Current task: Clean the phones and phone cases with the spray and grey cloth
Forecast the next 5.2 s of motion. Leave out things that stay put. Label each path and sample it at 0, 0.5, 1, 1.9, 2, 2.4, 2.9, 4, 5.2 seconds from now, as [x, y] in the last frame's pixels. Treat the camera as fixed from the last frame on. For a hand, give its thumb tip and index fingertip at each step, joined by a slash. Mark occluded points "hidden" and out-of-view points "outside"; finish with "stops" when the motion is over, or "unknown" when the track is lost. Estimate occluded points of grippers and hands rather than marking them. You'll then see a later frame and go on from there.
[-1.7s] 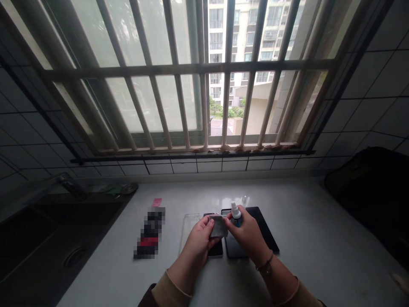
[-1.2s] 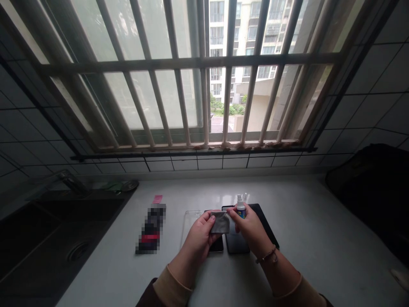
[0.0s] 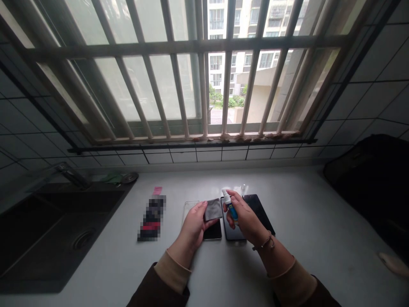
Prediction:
small spray bottle with blue label: [231, 209] [229, 206] hidden hidden hidden hidden hidden [243, 193] [267, 183]
right hand: [231, 196]/[224, 192] [223, 206]/[222, 190] [222, 213]/[214, 200] [222, 212]/[215, 202] [222, 212]/[215, 199] [222, 212]/[216, 200] [222, 212]/[217, 204] [238, 196]/[237, 192] [262, 187]/[266, 181]

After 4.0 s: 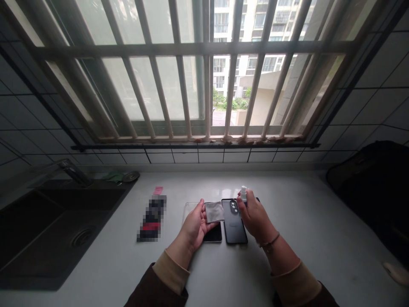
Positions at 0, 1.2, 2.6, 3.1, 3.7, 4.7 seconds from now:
grey cleaning cloth: [214, 211] [214, 212] [214, 212] [215, 211] [222, 206] [215, 221]
small spray bottle with blue label: [244, 196] [269, 187] [256, 186] stops
clear phone case: [188, 211] [188, 211] [188, 211] [188, 211] [192, 225] [204, 213]
left hand: [204, 200]/[214, 203] [205, 200]/[214, 204] [205, 201]/[213, 204] [210, 204]/[215, 203] [184, 211]/[182, 214] [195, 194]/[211, 192]
right hand: [239, 199]/[238, 195] [263, 190]/[268, 184] [260, 188]/[274, 176] [220, 206]/[213, 210] [227, 201]/[221, 204] [224, 210]/[214, 215]

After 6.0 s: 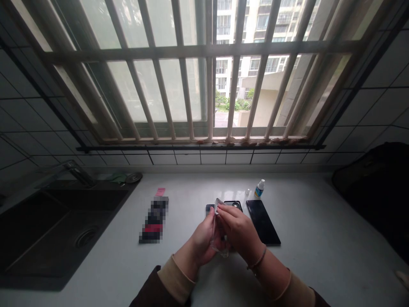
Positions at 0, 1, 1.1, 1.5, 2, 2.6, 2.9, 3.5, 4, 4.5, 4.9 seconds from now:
grey cleaning cloth: [218, 207] [216, 223] [226, 211] [219, 210] [214, 212] [209, 227] [224, 212] [224, 209] [219, 218] [218, 225] [227, 212]
clear phone case: [219, 229] [211, 217] [213, 218] [220, 224] [214, 217] [203, 212] [209, 213] [225, 226] [211, 210] [209, 212] [207, 217]
left hand: [215, 207]/[233, 209] [203, 200]/[210, 196] [206, 201]/[213, 196] [214, 206]/[225, 204] [210, 203]/[215, 197] [194, 199]/[201, 195] [201, 199]/[206, 194] [225, 213]/[230, 206] [204, 199]/[207, 197] [205, 201]/[205, 200] [207, 201]/[204, 204]
right hand: [220, 216]/[213, 210] [222, 216]/[216, 222] [232, 205]/[225, 208] [224, 213]/[216, 206] [219, 219]/[211, 216] [213, 230]/[211, 235] [229, 206]/[222, 211] [227, 212]/[220, 206] [224, 215]/[220, 218] [221, 218]/[218, 225] [234, 204]/[227, 207]

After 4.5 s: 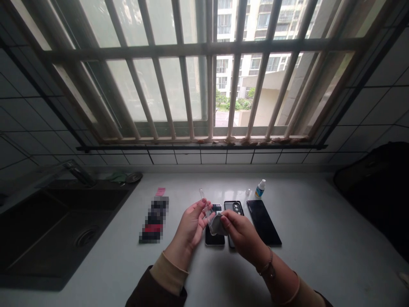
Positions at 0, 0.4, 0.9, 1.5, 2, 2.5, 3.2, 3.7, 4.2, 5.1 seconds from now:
grey cleaning cloth: [218, 225] [227, 213] [225, 215] [237, 197] [213, 214] [206, 229] [226, 206] [205, 228] [239, 202] [233, 203]
clear phone case: [209, 212] [207, 218] [212, 214] [222, 227] [215, 220] [205, 216] [222, 227] [210, 215] [218, 228] [210, 225]
left hand: [205, 201]/[205, 201] [207, 201]/[204, 204] [198, 197]/[210, 193] [212, 205]/[225, 204] [207, 203]/[218, 200] [197, 201]/[209, 200] [220, 210]/[231, 211] [202, 199]/[207, 198] [213, 205]/[227, 209] [207, 202]/[225, 205]
right hand: [221, 218]/[218, 226] [234, 204]/[228, 207] [230, 205]/[224, 207] [241, 203]/[236, 196] [221, 224]/[209, 217] [215, 238]/[202, 238] [231, 211]/[223, 202] [214, 237]/[203, 235] [248, 199]/[240, 196] [241, 203]/[234, 199]

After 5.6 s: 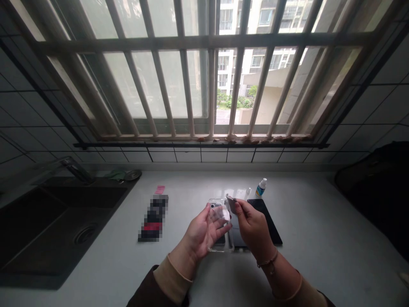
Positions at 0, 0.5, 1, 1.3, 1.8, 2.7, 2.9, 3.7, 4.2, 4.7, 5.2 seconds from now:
grey cleaning cloth: [231, 203] [216, 219] [225, 212] [225, 213] [224, 215] [226, 214] [225, 215] [225, 217] [223, 221] [224, 221] [227, 220]
clear phone case: [217, 225] [198, 212] [200, 211] [203, 205] [201, 208] [189, 218] [191, 223] [196, 220] [189, 218] stops
black phone with light edges: [216, 227] [216, 227] [216, 227] [216, 227] [216, 227] [216, 227] [216, 227] [216, 227] [216, 223] [216, 220] [215, 213]
left hand: [211, 203]/[223, 206] [189, 197]/[198, 195] [189, 194]/[198, 194] [198, 196]/[196, 191] [201, 200]/[189, 192] [196, 202]/[179, 200] [198, 209]/[185, 207] [202, 204]/[196, 202] [215, 222]/[210, 208] [217, 217]/[209, 204] [216, 207]/[214, 207]
right hand: [236, 205]/[230, 201] [223, 222]/[213, 217] [231, 210]/[224, 210] [231, 205]/[224, 208] [227, 206]/[224, 209] [231, 205]/[226, 208] [231, 206]/[225, 209] [230, 207]/[224, 209] [227, 210]/[219, 212] [227, 209]/[220, 212] [233, 208]/[226, 211]

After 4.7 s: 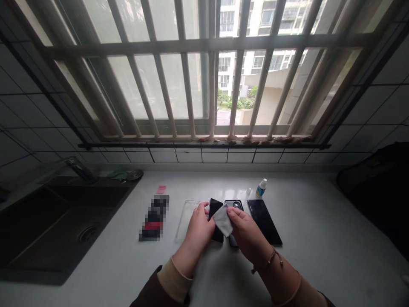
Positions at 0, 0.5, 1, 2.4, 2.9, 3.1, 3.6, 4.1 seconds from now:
grey cleaning cloth: [223, 220] [225, 219] [234, 205] [206, 242] [232, 201] [219, 209] [206, 235] [229, 210]
black phone with light edges: [215, 219] [214, 213] [218, 219] [209, 218] [218, 230] [216, 228] [204, 216] [207, 213]
left hand: [217, 217]/[209, 204] [215, 207]/[214, 206] [209, 201]/[226, 206] [202, 200]/[218, 207] [216, 206]/[232, 216] [214, 204]/[227, 210] [198, 199]/[212, 204] [198, 196]/[217, 203]
right hand: [226, 209]/[219, 212] [231, 208]/[225, 211] [242, 199]/[235, 203] [215, 246]/[205, 246] [236, 207]/[230, 199] [226, 218]/[216, 211] [216, 241]/[204, 240] [239, 204]/[228, 206]

